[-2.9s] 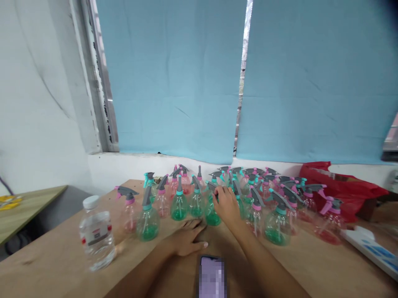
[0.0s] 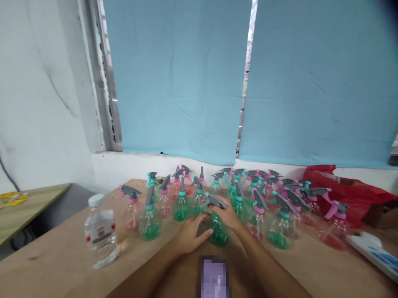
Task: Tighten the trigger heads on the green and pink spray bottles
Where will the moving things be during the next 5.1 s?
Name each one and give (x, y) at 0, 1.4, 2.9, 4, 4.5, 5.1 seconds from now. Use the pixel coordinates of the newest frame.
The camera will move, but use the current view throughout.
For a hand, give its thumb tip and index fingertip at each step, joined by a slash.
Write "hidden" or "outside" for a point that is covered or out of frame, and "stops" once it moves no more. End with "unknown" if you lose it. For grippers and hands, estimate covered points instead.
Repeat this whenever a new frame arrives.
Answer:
left hand: (211, 232)/(210, 217) (209, 243)/(211, 229) stops
right hand: (212, 208)/(205, 202) (216, 208)/(211, 203) (216, 209)/(208, 201) (216, 208)/(208, 203) (216, 209)/(210, 207) (215, 200)/(214, 196)

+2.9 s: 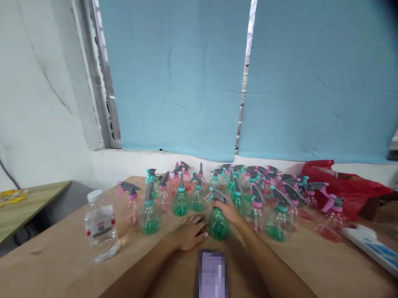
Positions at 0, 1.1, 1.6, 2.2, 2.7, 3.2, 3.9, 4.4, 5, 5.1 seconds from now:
green spray bottle with grey trigger head: (218, 221) (219, 221) (219, 221) (218, 217) (217, 210) (220, 206) (223, 199) stops
green spray bottle with grey trigger head: (181, 201) (181, 201) (181, 201) (181, 201) (181, 201) (182, 200) (188, 203) (200, 218) (211, 225) (212, 225)
left hand: (208, 236)/(210, 222) (208, 236)/(210, 222) (207, 236)/(210, 222) (208, 236)/(209, 221) (196, 207)/(192, 197) (192, 204)/(182, 190) (193, 209)/(181, 192) (206, 220)/(198, 203) (203, 220)/(204, 216) (200, 216)/(205, 221)
right hand: (215, 203)/(207, 196) (215, 203)/(207, 198) (215, 204)/(209, 202) (214, 195)/(212, 191) (216, 200)/(220, 189) (219, 197)/(227, 185) (203, 214)/(199, 203) (203, 204)/(210, 185) (204, 204)/(198, 200) (206, 205)/(201, 203)

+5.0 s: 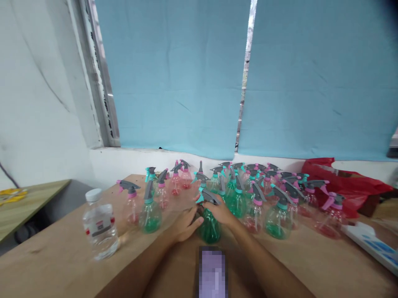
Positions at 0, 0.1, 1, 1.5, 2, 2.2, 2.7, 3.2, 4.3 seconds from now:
green spray bottle with grey trigger head: (210, 223) (211, 224) (213, 223) (213, 222) (212, 223) (213, 223) (212, 223) (213, 222) (200, 210)
left hand: (203, 218)/(204, 214) (199, 214)/(204, 219) (200, 230)/(206, 218) stops
right hand: (203, 203)/(198, 199) (205, 204)/(200, 202) (208, 204)/(204, 203) (208, 203)/(202, 200) (209, 205)/(202, 201) (208, 205)/(201, 201) (209, 206)/(205, 205) (209, 203)/(203, 199) (198, 208)/(203, 190)

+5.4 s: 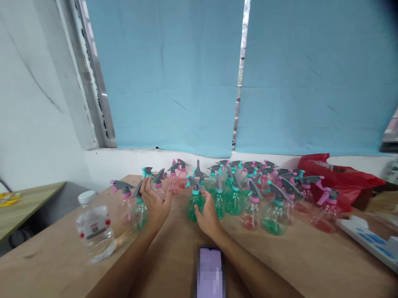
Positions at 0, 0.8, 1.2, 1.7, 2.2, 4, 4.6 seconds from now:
green spray bottle with grey trigger head: (140, 213) (147, 215) (145, 215) (160, 214) (179, 233) (205, 224) (205, 221)
left hand: (168, 189)/(151, 177) (165, 184)/(158, 173) (150, 180)/(151, 173) (176, 187)/(177, 180) (185, 189)/(184, 186) unknown
right hand: (198, 206)/(201, 192) (198, 207)/(201, 192) (199, 207)/(199, 197) (197, 211)/(193, 202) (190, 218)/(189, 200) (197, 204)/(193, 203) (197, 201)/(194, 198)

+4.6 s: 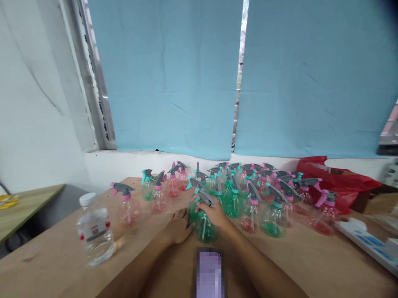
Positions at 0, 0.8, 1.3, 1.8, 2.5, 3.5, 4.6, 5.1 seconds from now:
green spray bottle with grey trigger head: (205, 223) (206, 223) (206, 224) (206, 223) (206, 224) (205, 223) (191, 222) (170, 210)
left hand: (194, 225)/(192, 212) (196, 223)/(193, 207) (199, 218)/(196, 199) unknown
right hand: (197, 203)/(194, 200) (199, 204)/(195, 200) (199, 204)/(194, 200) (201, 205)/(196, 202) (200, 204)/(195, 200) (199, 203)/(195, 198) (197, 214)/(189, 207) (196, 215)/(191, 202)

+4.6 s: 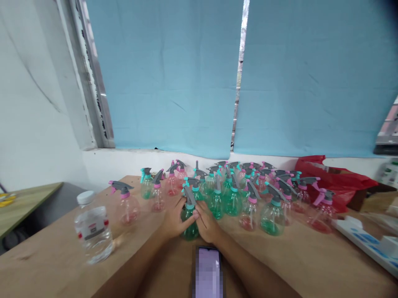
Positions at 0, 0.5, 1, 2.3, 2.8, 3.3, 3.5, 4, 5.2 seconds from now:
green spray bottle with grey trigger head: (195, 196) (195, 196) (195, 196) (197, 215) (201, 220) (203, 220) (203, 221) (206, 221) (209, 224)
green spray bottle with grey trigger head: (190, 220) (169, 209) (166, 207) stops
left hand: (195, 213)/(192, 204) (173, 197)/(171, 194) (172, 197)/(166, 190) (192, 206)/(195, 199) (201, 213)/(202, 202) (205, 219)/(204, 203) (205, 220)/(204, 203) (193, 223)/(197, 213) (196, 227)/(199, 214)
right hand: (196, 212)/(187, 205) (195, 214)/(190, 200) (197, 215)/(192, 204) (197, 203)/(199, 202) (196, 200)/(194, 191) (197, 199)/(194, 193) (198, 201)/(193, 196) (202, 201)/(197, 199) (202, 205)/(195, 203)

